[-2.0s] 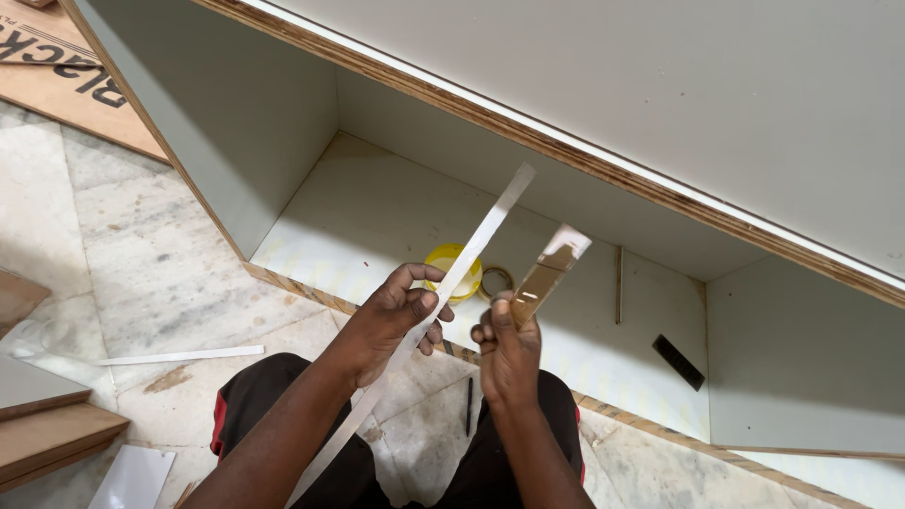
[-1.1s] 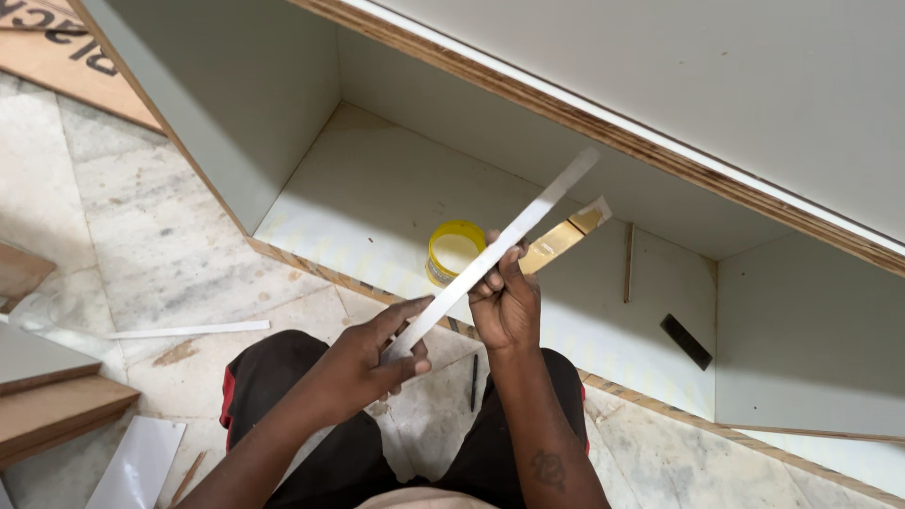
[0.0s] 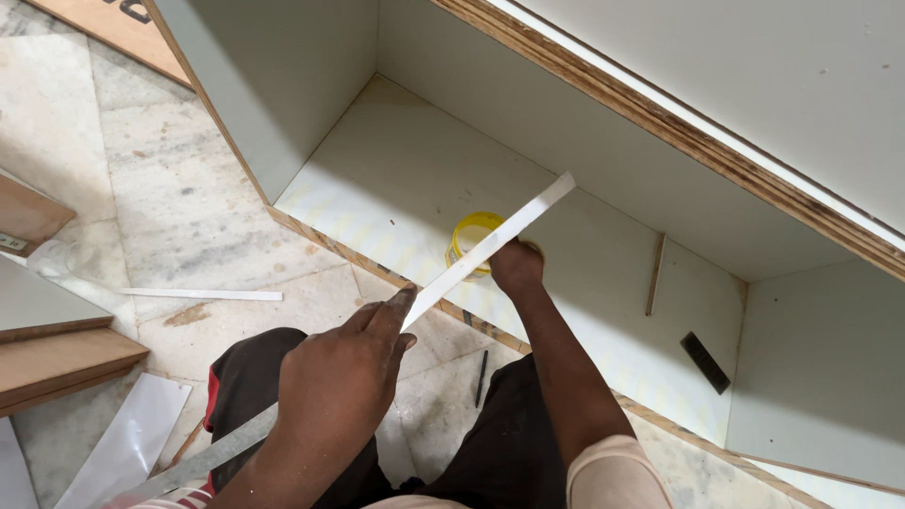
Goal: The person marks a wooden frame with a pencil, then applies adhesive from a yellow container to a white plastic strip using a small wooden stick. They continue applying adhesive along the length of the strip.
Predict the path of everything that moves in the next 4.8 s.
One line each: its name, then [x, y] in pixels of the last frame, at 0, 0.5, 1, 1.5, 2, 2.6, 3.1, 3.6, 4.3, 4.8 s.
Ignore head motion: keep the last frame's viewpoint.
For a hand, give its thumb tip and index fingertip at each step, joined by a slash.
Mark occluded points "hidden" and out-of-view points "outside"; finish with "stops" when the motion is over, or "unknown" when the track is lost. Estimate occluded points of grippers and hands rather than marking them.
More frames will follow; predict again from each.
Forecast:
long white plastic strip: [421, 303] [423, 295] [410, 292] [429, 301] [434, 297] [424, 291] [428, 290] stops
small flat wooden glue stick: [498, 249] [497, 260] [540, 280] [529, 263] [496, 278] [472, 321] [506, 271] [536, 239] [543, 241] [509, 260]
left hand: [407, 339]/[407, 285] [411, 330]/[409, 279] [402, 326]/[396, 286] [420, 337]/[417, 289] [430, 327]/[422, 286] [422, 317]/[413, 282] stops
right hand: [499, 249]/[502, 240] [504, 253]/[504, 258] [561, 297]/[540, 294] [525, 302]/[530, 274] [494, 320]/[502, 289] [497, 361]/[498, 329] [523, 324]/[524, 295] [534, 294]/[538, 260] [554, 291]/[560, 263] [541, 309]/[535, 279]

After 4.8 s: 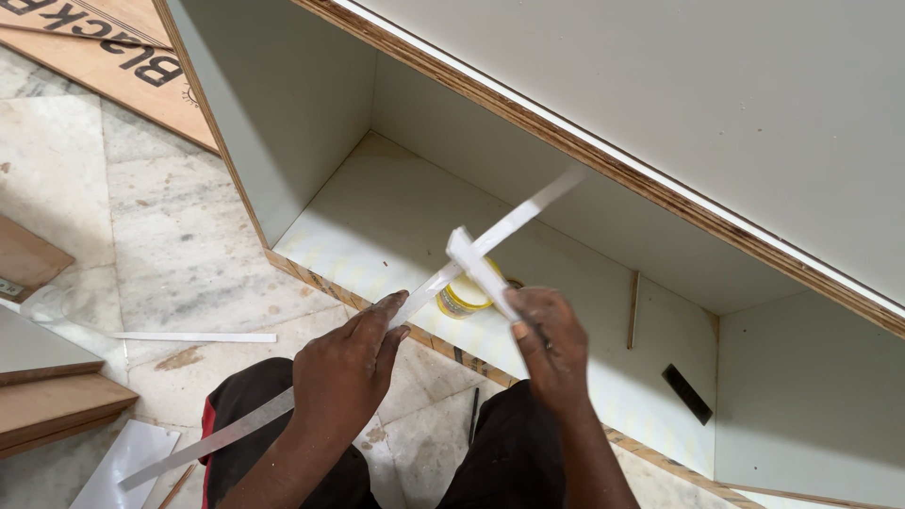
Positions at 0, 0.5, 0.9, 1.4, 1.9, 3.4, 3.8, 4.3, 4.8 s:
long white plastic strip: [414, 301] [414, 305] [410, 301] [409, 298] [394, 300] [388, 299] [391, 302] [404, 309] [421, 325]
small flat wooden glue stick: [486, 277] [514, 251] [519, 257] [465, 279] [471, 306] [468, 325] [464, 301] [531, 299] [533, 291]
left hand: [404, 330]/[397, 301] [402, 334]/[398, 301] [401, 326]/[394, 300] [407, 324]/[394, 291] [403, 318]/[383, 274] [401, 313]/[355, 245] [406, 314]/[360, 245] [423, 324]/[381, 245] [442, 349]/[416, 264]
right hand: [517, 321]/[511, 294] [535, 293]/[534, 271] [530, 303]/[527, 277] [472, 333]/[474, 301] [487, 354]/[489, 322] [508, 335]/[482, 333] [503, 318]/[479, 313] [478, 331]/[483, 321] [465, 310]/[484, 306]

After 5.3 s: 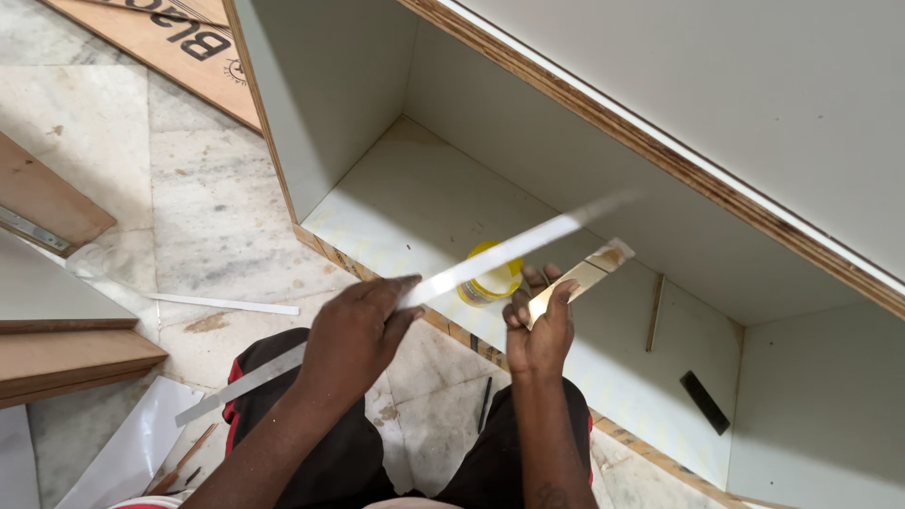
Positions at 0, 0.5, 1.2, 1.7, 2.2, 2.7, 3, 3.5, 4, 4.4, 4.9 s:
long white plastic strip: [421, 294] [420, 283] [405, 279] [409, 278] [417, 279] [432, 285] [432, 282] [423, 278] [429, 277] stops
small flat wooden glue stick: [577, 280] [510, 269] [514, 274] [515, 281] [540, 294] [489, 272] [478, 289] [471, 317] [521, 251] [490, 275] [489, 264]
left hand: [422, 313]/[414, 281] [407, 303]/[406, 267] [393, 301]/[392, 266] [397, 297]/[396, 265] [413, 296]/[405, 269] [430, 299]/[421, 273] [430, 294]/[421, 271] stops
right hand: [566, 285]/[546, 273] [511, 274]/[524, 270] [518, 276]/[523, 278] [527, 278]/[518, 279] [541, 320]/[534, 301] [474, 306]/[494, 275] [468, 322]/[482, 291] [488, 354]/[487, 321] [533, 292]/[532, 258] [516, 313]/[510, 280] [509, 309]/[503, 277]

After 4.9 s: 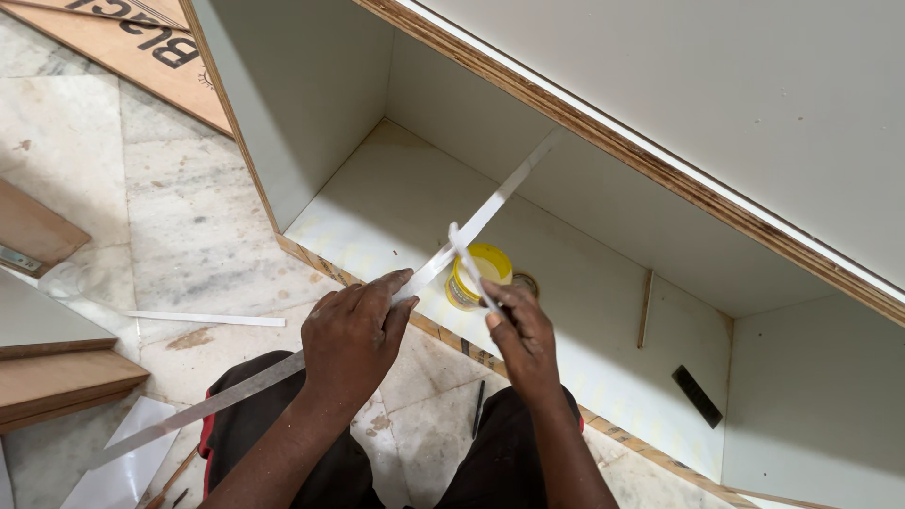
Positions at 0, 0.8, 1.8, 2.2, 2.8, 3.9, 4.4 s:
long white plastic strip: [414, 284] [430, 287] [419, 304] [415, 304] [421, 301] [419, 300] [411, 294]
small flat wooden glue stick: [474, 271] [533, 301] [549, 277] [535, 276] [491, 272] [476, 273] [449, 311]
left hand: [413, 299]/[401, 276] [434, 303]/[423, 275] [411, 327]/[410, 294] [404, 323]/[404, 293] [406, 323]/[409, 290] [408, 318]/[409, 288] [408, 312]/[402, 284]
right hand: [495, 316]/[488, 284] [493, 332]/[493, 318] [515, 301]/[503, 293] [549, 309]/[535, 284] [509, 311]/[499, 285] [491, 307]/[487, 285] [450, 336]/[462, 311]

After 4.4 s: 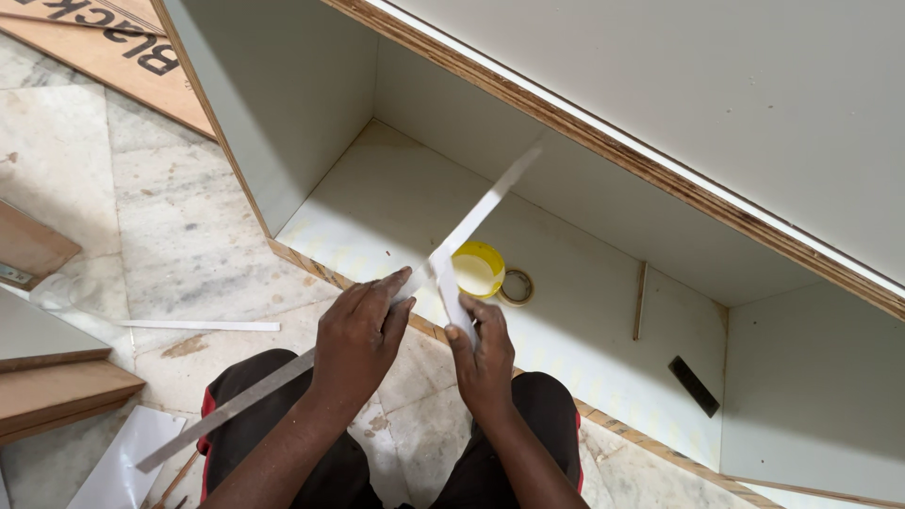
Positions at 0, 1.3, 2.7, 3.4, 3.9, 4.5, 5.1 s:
small flat wooden glue stick: [452, 300] [440, 279] [476, 289] [460, 303] [460, 288] [464, 278] [482, 275]
left hand: [409, 302]/[404, 273] [417, 298]/[393, 252] [408, 296]/[388, 276] [411, 298]/[390, 279] [405, 300]/[394, 277] [411, 297]/[390, 272] [402, 291]/[388, 270]
right hand: [453, 325]/[465, 300] [460, 322]/[456, 293] [477, 321]/[482, 293] [469, 336]/[477, 303] [481, 322]/[481, 293] [453, 319]/[469, 291] [485, 314]/[491, 286]

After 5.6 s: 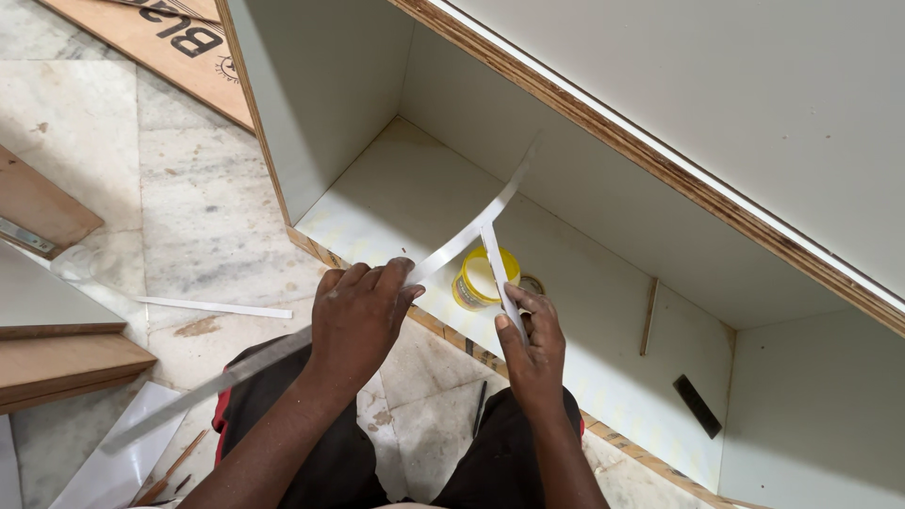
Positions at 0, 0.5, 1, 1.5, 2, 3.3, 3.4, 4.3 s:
small flat wooden glue stick: [499, 276] [469, 294] [460, 279] [481, 267] [464, 282] [456, 295] [453, 307] [490, 290]
right hand: [497, 319]/[503, 292] [473, 335]/[477, 306] [469, 321]/[472, 287] [480, 307]/[485, 277] [459, 317]/[471, 285] [451, 332]/[465, 302] [456, 349]/[465, 317] [505, 340]/[497, 315]

